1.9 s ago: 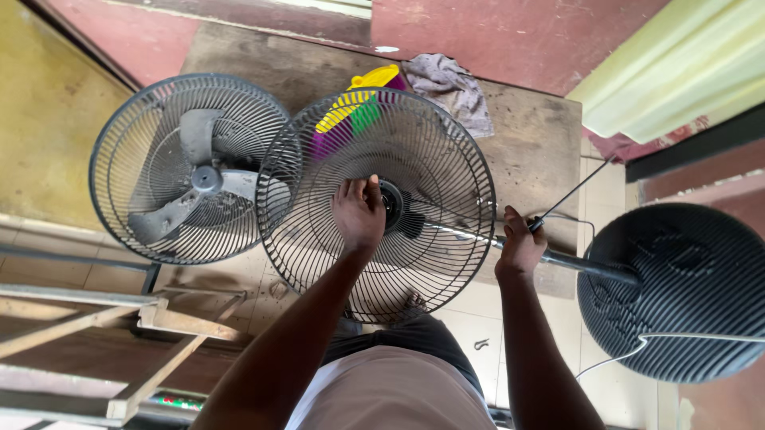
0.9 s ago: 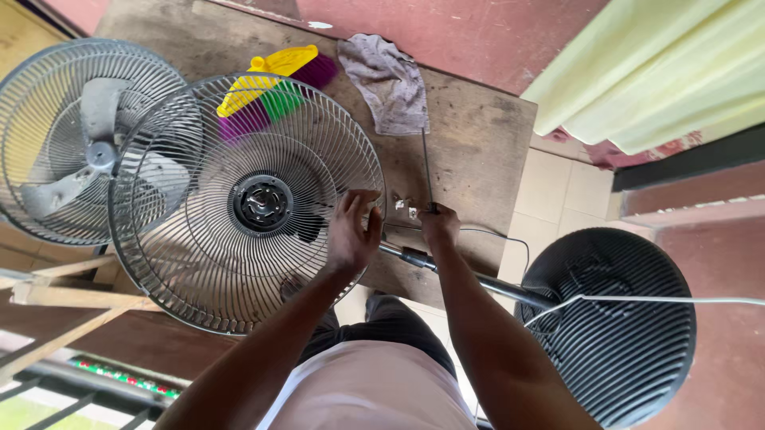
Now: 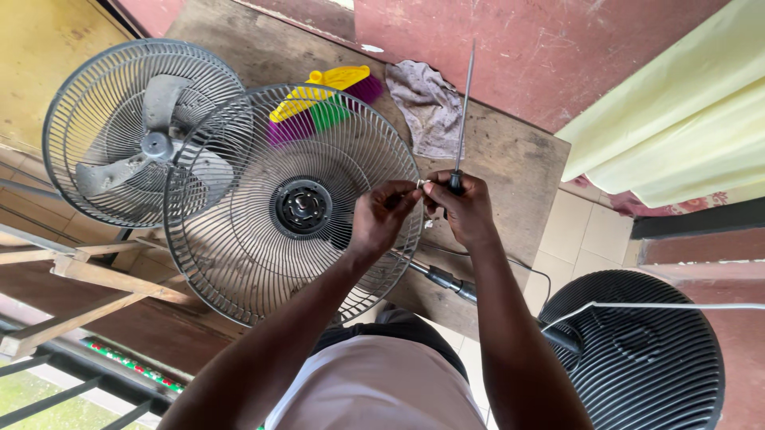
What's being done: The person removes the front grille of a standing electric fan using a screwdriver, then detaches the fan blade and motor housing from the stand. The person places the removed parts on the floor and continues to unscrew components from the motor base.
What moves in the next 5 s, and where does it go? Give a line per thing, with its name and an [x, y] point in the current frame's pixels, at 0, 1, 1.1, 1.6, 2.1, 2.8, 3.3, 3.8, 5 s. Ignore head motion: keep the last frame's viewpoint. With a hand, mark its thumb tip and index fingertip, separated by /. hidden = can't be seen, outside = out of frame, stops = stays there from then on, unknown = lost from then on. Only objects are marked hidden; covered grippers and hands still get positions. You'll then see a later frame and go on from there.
long screwdriver with black handle: [461, 141] [279, 152] [274, 162] [277, 158] [275, 170] [274, 179] [273, 179] [275, 178] [287, 166]
small silver screw with metal clip: [421, 183] [303, 186] [300, 191] [298, 191] [299, 196] [297, 198] [294, 198] [296, 199] [285, 197]
left hand: [416, 194]/[415, 188] [278, 230]/[280, 224] [279, 231]/[274, 218] [298, 233]/[265, 209] [298, 234]/[266, 209] [298, 233]/[266, 208] [298, 232]/[281, 199] [297, 231]/[280, 201] [284, 211]/[278, 195]
right hand: [430, 186]/[427, 182] [293, 185]/[295, 183] [292, 190]/[295, 188] [291, 188]/[291, 186] [294, 195]/[298, 195] [291, 199]/[315, 194] [288, 198]/[313, 180] [291, 196]/[312, 176] [314, 179]/[314, 164]

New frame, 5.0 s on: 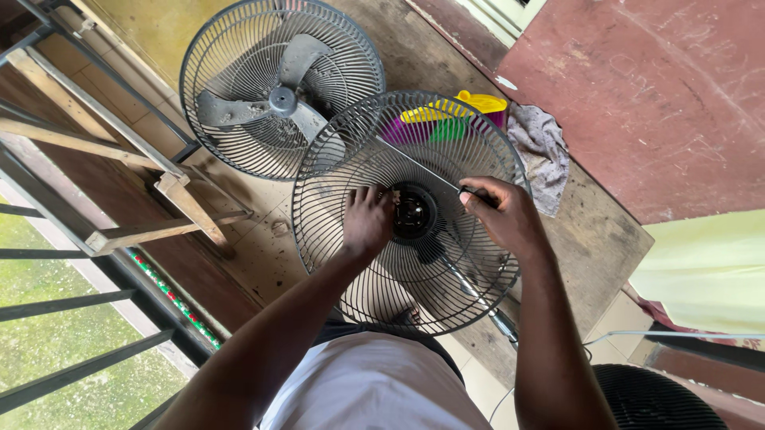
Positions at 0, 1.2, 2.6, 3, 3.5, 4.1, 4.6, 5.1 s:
long screwdriver with black handle: [436, 174] [586, 286] [585, 235] [483, 189] [442, 177] [393, 178] [390, 186] [400, 181]
small silver screw with metal clip: hidden [528, 289] [532, 238] [445, 216] [418, 214] [400, 208] stops
left hand: [393, 207]/[390, 190] [521, 271]/[520, 262] [448, 263]/[447, 253] [427, 273]/[423, 254] [413, 217]/[418, 211] [397, 212]/[394, 213] [391, 221]/[382, 223] [393, 223]/[383, 220]
right hand: [461, 198]/[461, 182] [546, 287]/[546, 284] [549, 246]/[544, 239] [457, 221]/[454, 216] [422, 216]/[418, 210] [405, 209]/[408, 205] [405, 210]/[406, 204] [400, 210]/[412, 207]

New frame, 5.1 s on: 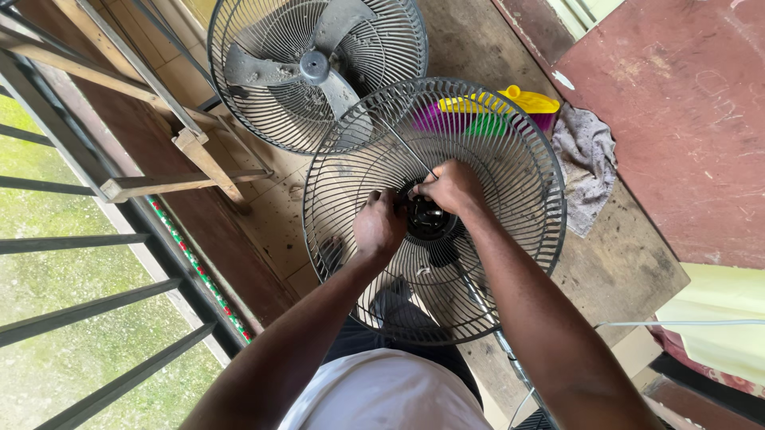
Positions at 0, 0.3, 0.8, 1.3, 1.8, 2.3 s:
long screwdriver with black handle: [418, 161] [414, 163] [423, 164] [466, 191] [460, 212] [451, 204]
left hand: [403, 204]/[393, 200] [403, 207]/[402, 195] [399, 210]/[405, 190] stops
right hand: [413, 191]/[426, 190] [410, 188]/[423, 190] [444, 196]/[435, 167] [486, 221]/[488, 196] [475, 223]/[484, 207] [464, 214]/[471, 199]

